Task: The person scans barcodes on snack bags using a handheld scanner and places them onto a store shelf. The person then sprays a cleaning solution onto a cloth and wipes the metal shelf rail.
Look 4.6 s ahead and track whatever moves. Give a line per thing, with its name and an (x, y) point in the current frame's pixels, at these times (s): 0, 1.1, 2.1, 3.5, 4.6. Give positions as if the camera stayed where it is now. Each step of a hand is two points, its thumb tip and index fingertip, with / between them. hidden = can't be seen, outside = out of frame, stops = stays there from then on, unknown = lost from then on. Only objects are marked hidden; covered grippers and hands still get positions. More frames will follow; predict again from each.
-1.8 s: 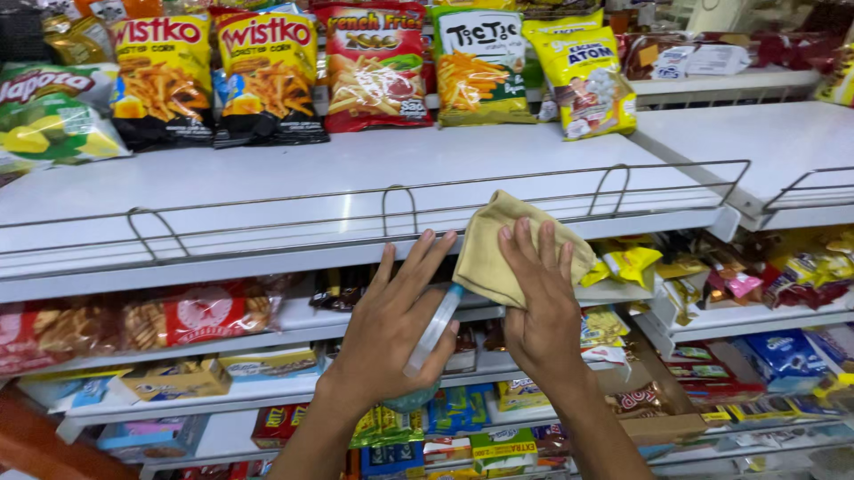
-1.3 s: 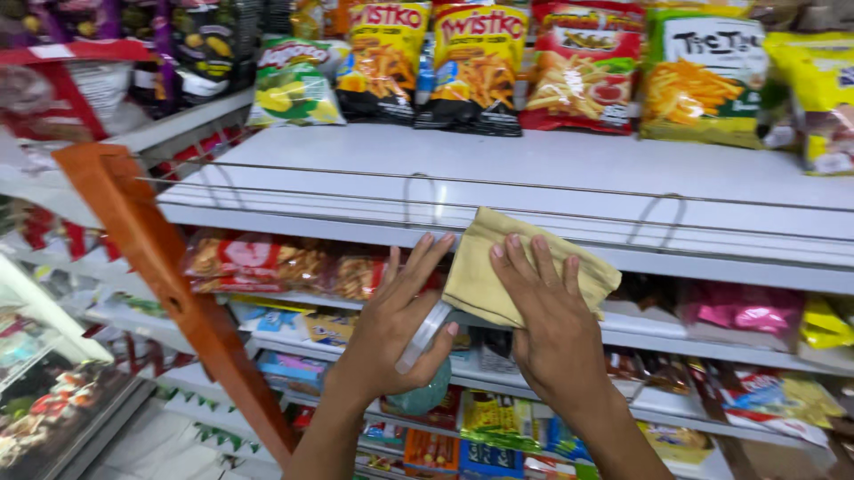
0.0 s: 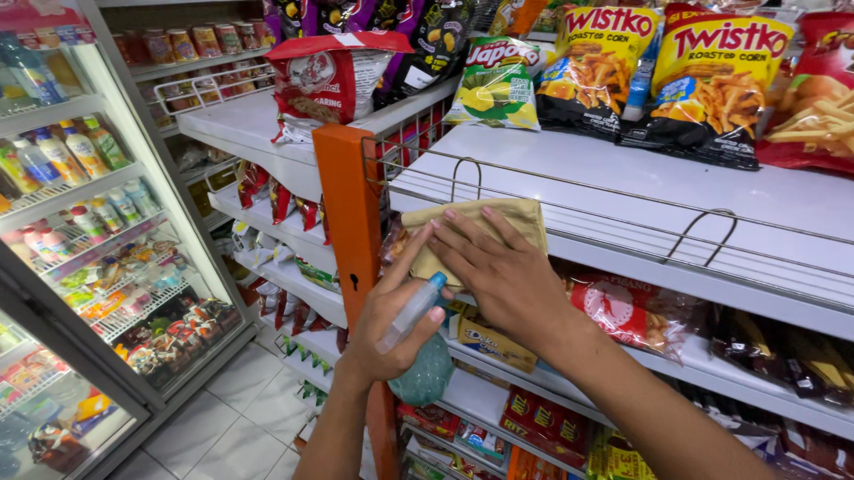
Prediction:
folded yellow cloth: (474, 233) outside outside outside (496, 194)
teal spray bottle: (419, 347) outside outside outside (433, 339)
left hand: (440, 308)/(448, 296) outside outside outside (453, 296)/(451, 275)
right hand: (462, 279)/(434, 232) outside outside outside (489, 251)/(473, 167)

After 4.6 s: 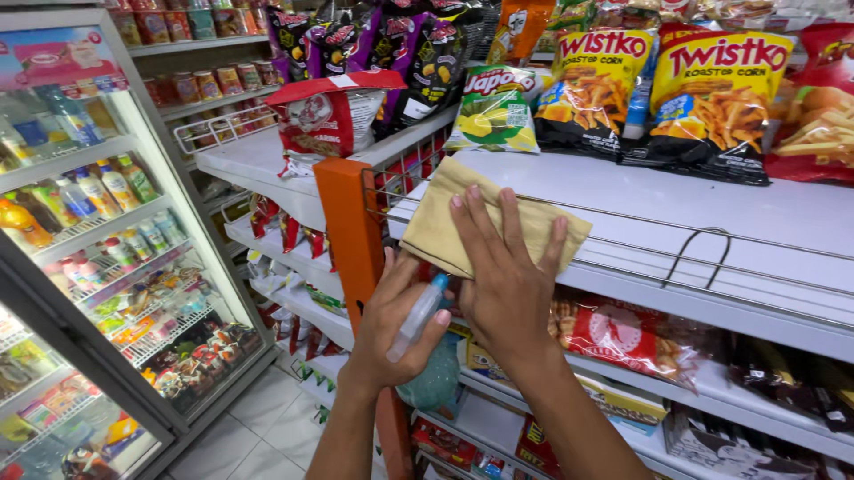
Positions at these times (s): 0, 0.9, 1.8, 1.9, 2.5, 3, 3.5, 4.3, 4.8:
folded yellow cloth: (480, 224) (523, 238) outside outside outside hidden outside outside outside
teal spray bottle: (427, 357) (440, 368) (738, 454) (796, 476) outside outside outside outside outside
left hand: (444, 317)/(442, 298) (459, 313)/(461, 302) (800, 418)/(799, 391) outside outside outside outside outside outside
right hand: (477, 275)/(458, 201) (508, 280)/(474, 232) outside outside outside unknown

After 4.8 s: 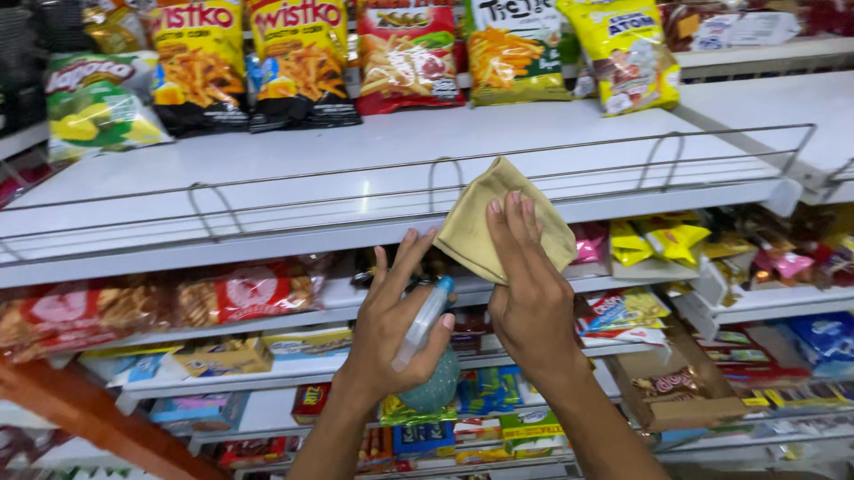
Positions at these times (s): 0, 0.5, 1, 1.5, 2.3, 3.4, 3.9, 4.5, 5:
folded yellow cloth: (496, 224) (211, 255) outside outside (285, 279) (792, 151) (574, 181) (211, 305) (279, 284)
teal spray bottle: (427, 360) (187, 397) outside outside (167, 432) (573, 329) (485, 341) (184, 465) (141, 433)
left hand: (443, 319)/(449, 302) (196, 350)/(198, 328) outside outside (194, 382)/(219, 359) (611, 284)/(599, 257) (517, 291)/(510, 264) (176, 417)/(213, 383) (139, 350)/(188, 336)
right hand: (519, 272)/(496, 201) (247, 298)/(173, 240) outside outside (303, 315)/(238, 272) (790, 206)/(823, 134) (584, 243)/(577, 157) (256, 344)/(164, 294) (308, 305)/(261, 261)

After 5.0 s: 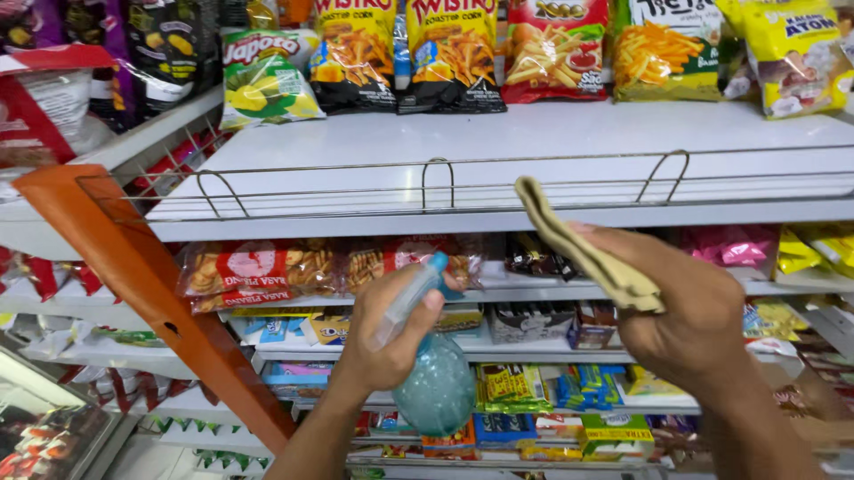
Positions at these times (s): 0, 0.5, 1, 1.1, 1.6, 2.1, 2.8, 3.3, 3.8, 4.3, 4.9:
folded yellow cloth: (584, 249) (338, 104) (329, 93) (336, 90) (337, 86) (309, 163) (256, 124) (305, 128) (304, 164) (299, 169) (351, 141)
teal spray bottle: (431, 363) (336, 299) (310, 302) (308, 305) (295, 290) (257, 271) (221, 262) (227, 262) (227, 265) (239, 264) (311, 274)
left hand: (438, 292)/(451, 286) (320, 192)/(341, 218) (309, 188)/(309, 217) (309, 187)/(307, 221) (298, 191)/(304, 209) (268, 215)/(283, 215) (218, 210)/(252, 214) (230, 217)/(258, 217) (227, 218)/(254, 215) (235, 211)/(264, 215) (340, 230)/(348, 216)
right hand: (601, 272)/(582, 227) (401, 100)/(351, 88) (379, 83)/(342, 75) (382, 80)/(350, 73) (372, 91)/(345, 76) (345, 176)/(308, 183) (266, 139)/(245, 128) (312, 140)/(282, 137) (317, 177)/(287, 172) (311, 196)/(300, 197) (355, 162)/(335, 151)

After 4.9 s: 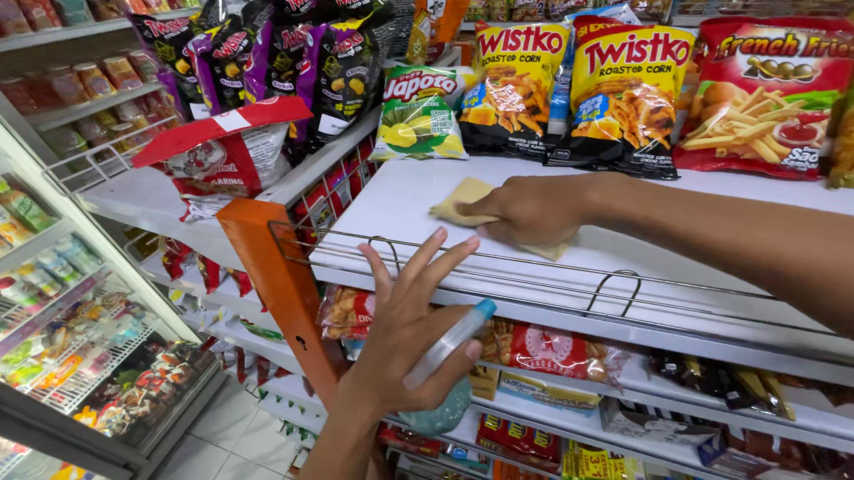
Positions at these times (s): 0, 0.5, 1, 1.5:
folded yellow cloth: (480, 211) (573, 209) (531, 245) (560, 254)
teal spray bottle: (435, 387) (463, 375) (476, 386) (480, 391)
left hand: (474, 340)/(481, 318) (499, 335)/(500, 316) (507, 337)/(517, 323) (510, 340)/(517, 328)
right hand: (484, 236)/(460, 217) (595, 231)/(557, 212) (557, 272)/(516, 255) (594, 272)/(547, 268)

